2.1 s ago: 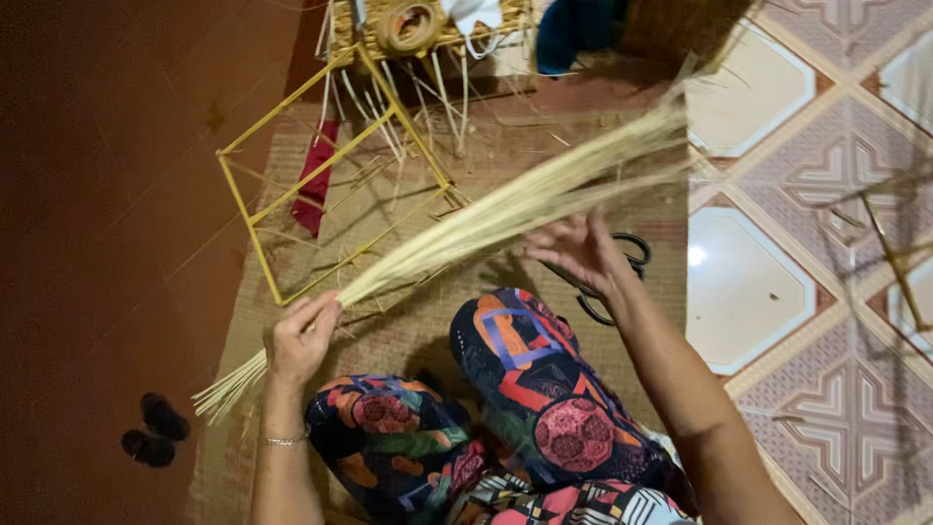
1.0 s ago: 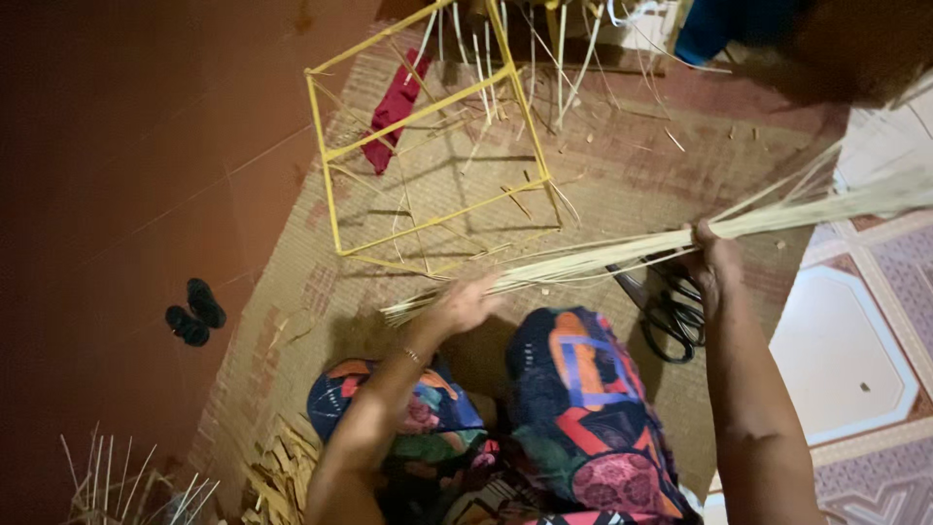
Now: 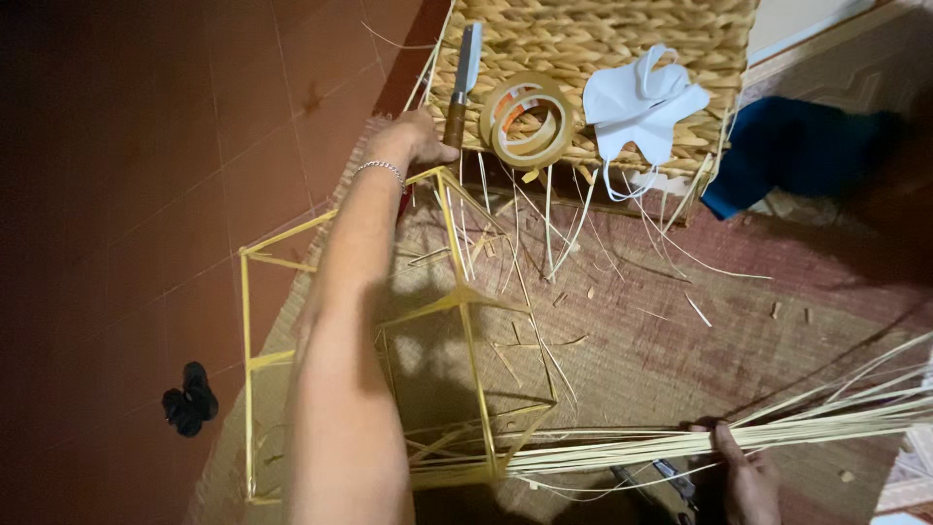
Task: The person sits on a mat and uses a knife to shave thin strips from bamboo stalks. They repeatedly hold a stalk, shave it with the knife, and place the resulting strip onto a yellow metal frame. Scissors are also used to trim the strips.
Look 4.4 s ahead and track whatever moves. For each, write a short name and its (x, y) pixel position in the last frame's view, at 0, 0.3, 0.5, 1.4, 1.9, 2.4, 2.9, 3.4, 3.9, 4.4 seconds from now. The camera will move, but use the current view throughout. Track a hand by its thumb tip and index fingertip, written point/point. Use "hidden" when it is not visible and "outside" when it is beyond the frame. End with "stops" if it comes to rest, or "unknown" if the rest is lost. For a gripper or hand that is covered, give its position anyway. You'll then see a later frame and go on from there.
bundle of pale bamboo strips: (685, 442) (670, 435) (652, 416) (598, 478) stops
wooden-handled knife: (462, 88) (443, 83) (406, 56) outside outside outside outside outside outside outside
yellow metal box frame: (397, 338) (397, 338) (397, 338) (397, 338) (326, 368) (295, 402) (224, 488) stops
single thin bamboo strip: hidden hidden hidden hidden hidden hidden hidden (440, 421) (375, 459) outside
left hand: (456, 159)/(431, 135) (441, 150)/(426, 158) (388, 81)/(380, 94) outside (327, 483)/(308, 463) (340, 440)/(321, 425) (473, 406)/(479, 400) (454, 425)/(455, 424) (444, 461)/(444, 464) outside
right hand: (720, 425)/(707, 424) (717, 422)/(704, 419) (688, 402)/(681, 424) outside outside outside outside outside outside outside

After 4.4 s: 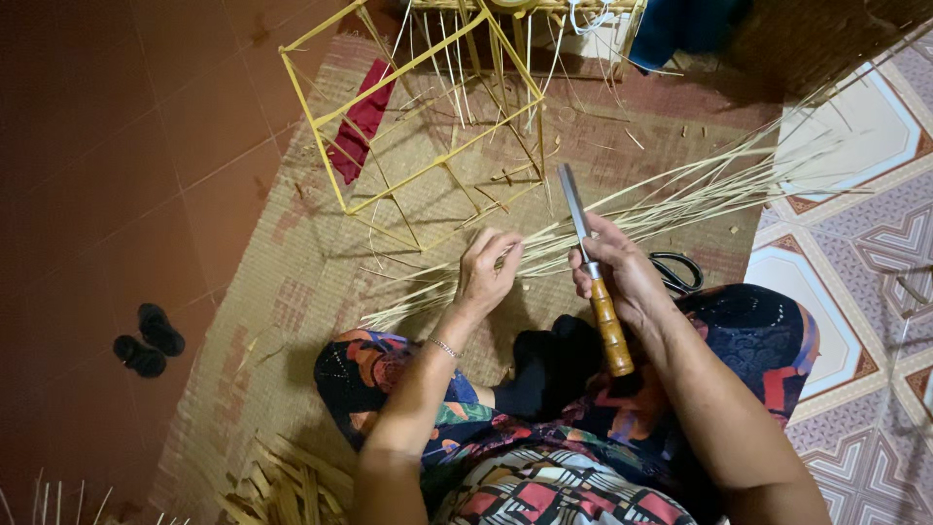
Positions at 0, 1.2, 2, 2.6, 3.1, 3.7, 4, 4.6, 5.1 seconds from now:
wooden-handled knife: (592, 265) (626, 274) (611, 280) (624, 275) (672, 267) (762, 251) (656, 273) (472, 317) (459, 345)
single thin bamboo strip: (518, 242) (599, 230) (658, 206) (672, 195) (620, 229) (414, 219) (163, 181) (446, 279) (441, 294)
left hand: (517, 247)/(517, 240) (496, 266)/(499, 260) (522, 266)/(525, 265) (521, 287)/(531, 266) (471, 285)/(477, 279) (358, 274)/(360, 273) (285, 218)/(278, 211) (376, 309)/(386, 300) (403, 323)/(395, 323)
right hand: (587, 240)/(576, 214) (626, 251)/(620, 228) (605, 265)/(600, 241) (620, 258)/(617, 233) (673, 249)/(672, 226) (770, 217)/(772, 194) (658, 264)/(633, 226) (460, 309)/(440, 274) (445, 333)/(428, 318)

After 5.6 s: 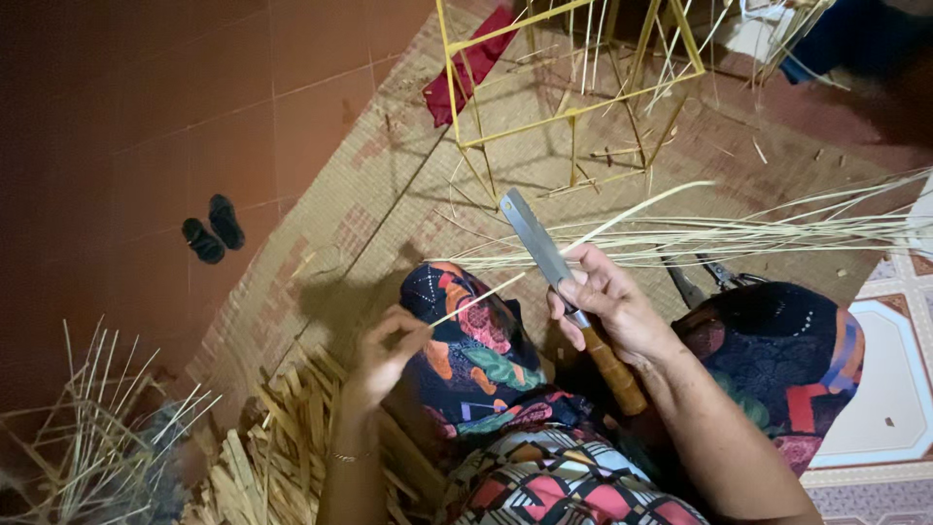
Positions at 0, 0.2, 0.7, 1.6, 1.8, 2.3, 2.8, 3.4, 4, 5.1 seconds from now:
wooden-handled knife: (570, 299) (561, 306) (560, 308) (692, 279) (714, 276) (715, 283) (673, 299) (591, 329) (606, 311) (810, 272)
single thin bamboo strip: (525, 273) (573, 249) (533, 271) (531, 270) (511, 270) (521, 282) (524, 264) (465, 290) (639, 240) (442, 271)
left hand: (427, 333)/(425, 337) (411, 333)/(411, 333) (477, 300)/(474, 302) (402, 309)/(402, 306) (391, 306)/(393, 303) (459, 306)/(462, 308) (520, 281)/(526, 268) (491, 266)/(493, 258) (539, 292)/(539, 285) (439, 276)/(442, 273)
right hand: (562, 284)/(554, 268) (551, 290)/(542, 274) (552, 290)/(543, 276) (695, 262)/(689, 238) (723, 258)/(718, 234) (726, 261)/(724, 237) (672, 287)/(662, 254) (590, 321)/(563, 270) (605, 293)/(593, 272) (831, 251)/(836, 222)

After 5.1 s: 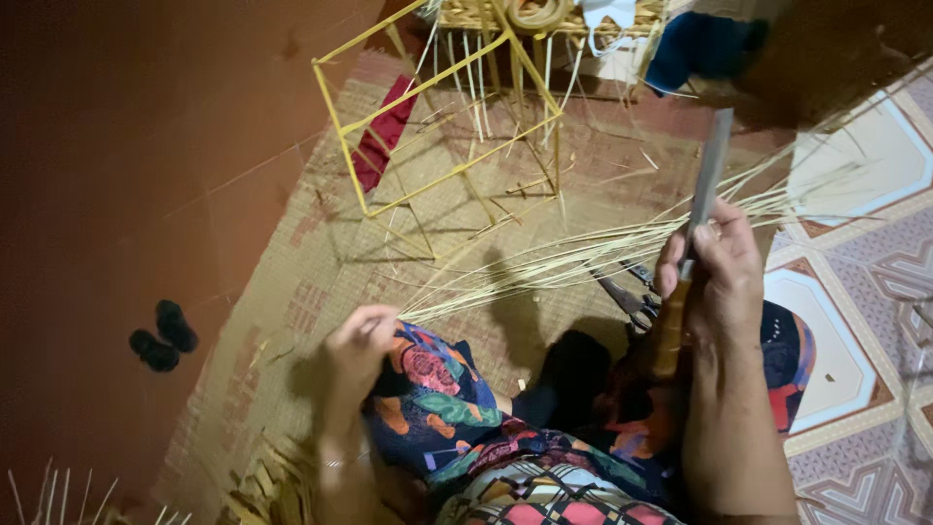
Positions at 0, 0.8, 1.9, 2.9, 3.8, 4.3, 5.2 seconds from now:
wooden-handled knife: (692, 248) (766, 252) (578, 292) (688, 250) (603, 296) (629, 277) (549, 322)
single thin bamboo strip: (391, 315) (398, 219) (476, 297) (408, 316) (418, 282) (281, 209) (524, 277)
left hand: (388, 319)/(391, 317) (386, 291)/(390, 287) (443, 324)/(445, 318) (430, 302)/(435, 299) (420, 273)/(440, 248) (374, 243)/(377, 223) (495, 298)/(495, 294)
right hand: (700, 227)/(700, 204) (786, 220)/(819, 187) (577, 275)/(563, 242) (693, 224)/(692, 184) (598, 273)/(580, 248) (630, 262)/(609, 222) (542, 305)/(522, 284)

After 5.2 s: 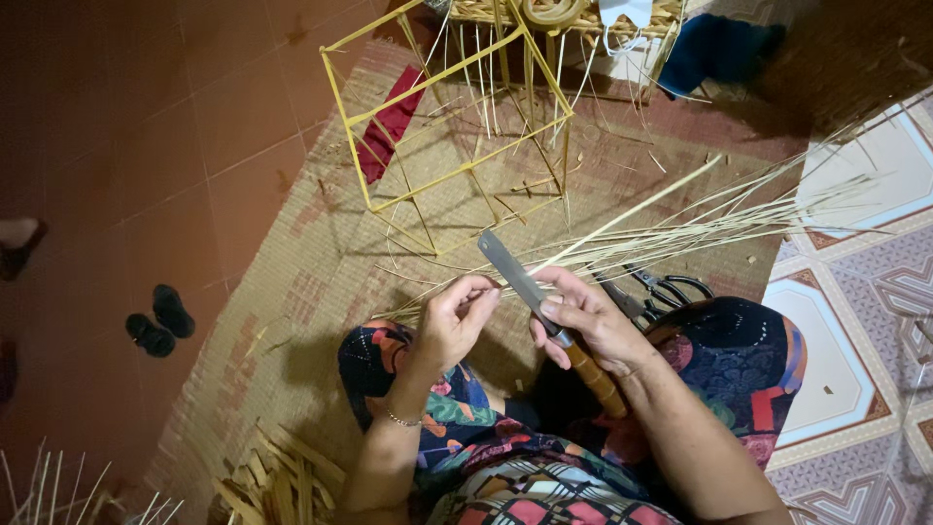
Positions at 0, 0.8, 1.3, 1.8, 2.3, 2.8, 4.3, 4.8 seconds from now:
wooden-handled knife: (550, 321) (568, 330) (719, 331) (871, 330) (899, 361) (836, 391) (786, 355) (686, 268)
single thin bamboo strip: (525, 274) (530, 259) (551, 244) (483, 259) (445, 307) (533, 391) (533, 369) (518, 373)
left hand: (496, 295)/(496, 291) (476, 307)/(478, 291) (401, 302)/(407, 297) (310, 319)/(314, 314) (398, 348)/(412, 316) (594, 312)/(600, 288) (574, 261)/(579, 262) (564, 262)/(568, 258)
right hand: (542, 304)/(523, 281) (538, 292)/(524, 266) (609, 263)/(597, 227) (679, 244)/(671, 204) (683, 252)/(676, 207) (639, 272)/(631, 229) (636, 304)/(621, 250) (663, 270)/(680, 230)

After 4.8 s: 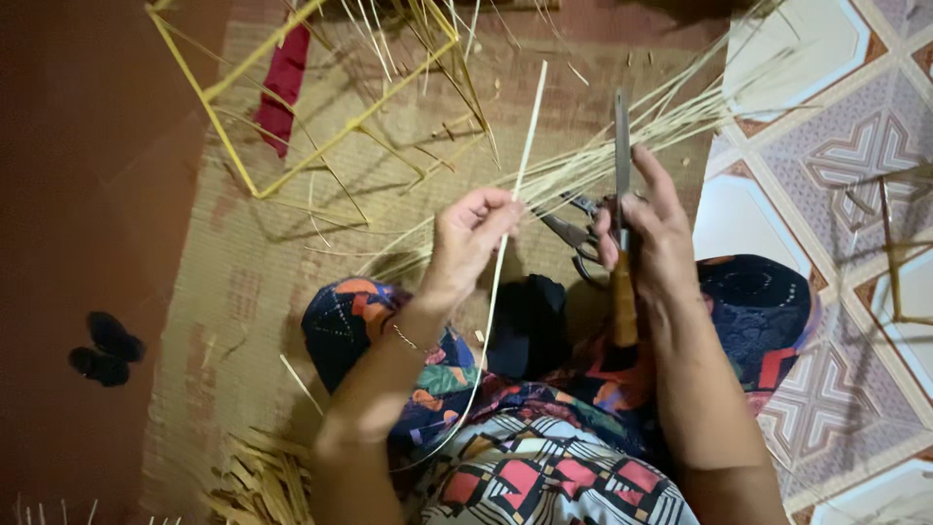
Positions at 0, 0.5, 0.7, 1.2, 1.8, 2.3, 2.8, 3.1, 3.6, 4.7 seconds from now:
wooden-handled knife: (622, 226) (562, 276) (563, 286) stops
single thin bamboo strip: (487, 335) (516, 307) (516, 304) (527, 314) (526, 307) (536, 324) (558, 322) (529, 307) (527, 306) (535, 296)
black-handled scissors: (589, 209) (589, 209) (589, 209) (609, 207) (575, 210) (557, 160) (673, 174) (587, 234) (549, 237) (589, 265)
left hand: (517, 209)/(520, 204) (511, 209)/(517, 203) (513, 212)/(519, 208) (523, 213)/(531, 221) (519, 209)/(528, 197) (549, 242)/(548, 237) (553, 239)/(557, 234) (521, 212)/(522, 209) (518, 212)/(516, 213) (544, 225)/(549, 203)
right hand: (622, 200)/(636, 152) (565, 285)/(562, 269) (572, 249)/(574, 238) (619, 228)/(623, 212) (628, 223)/(641, 185) (583, 227)/(608, 188) (601, 216)/(620, 191) (569, 271)/(561, 236) (562, 273)/(544, 248) (552, 270)/(565, 235)

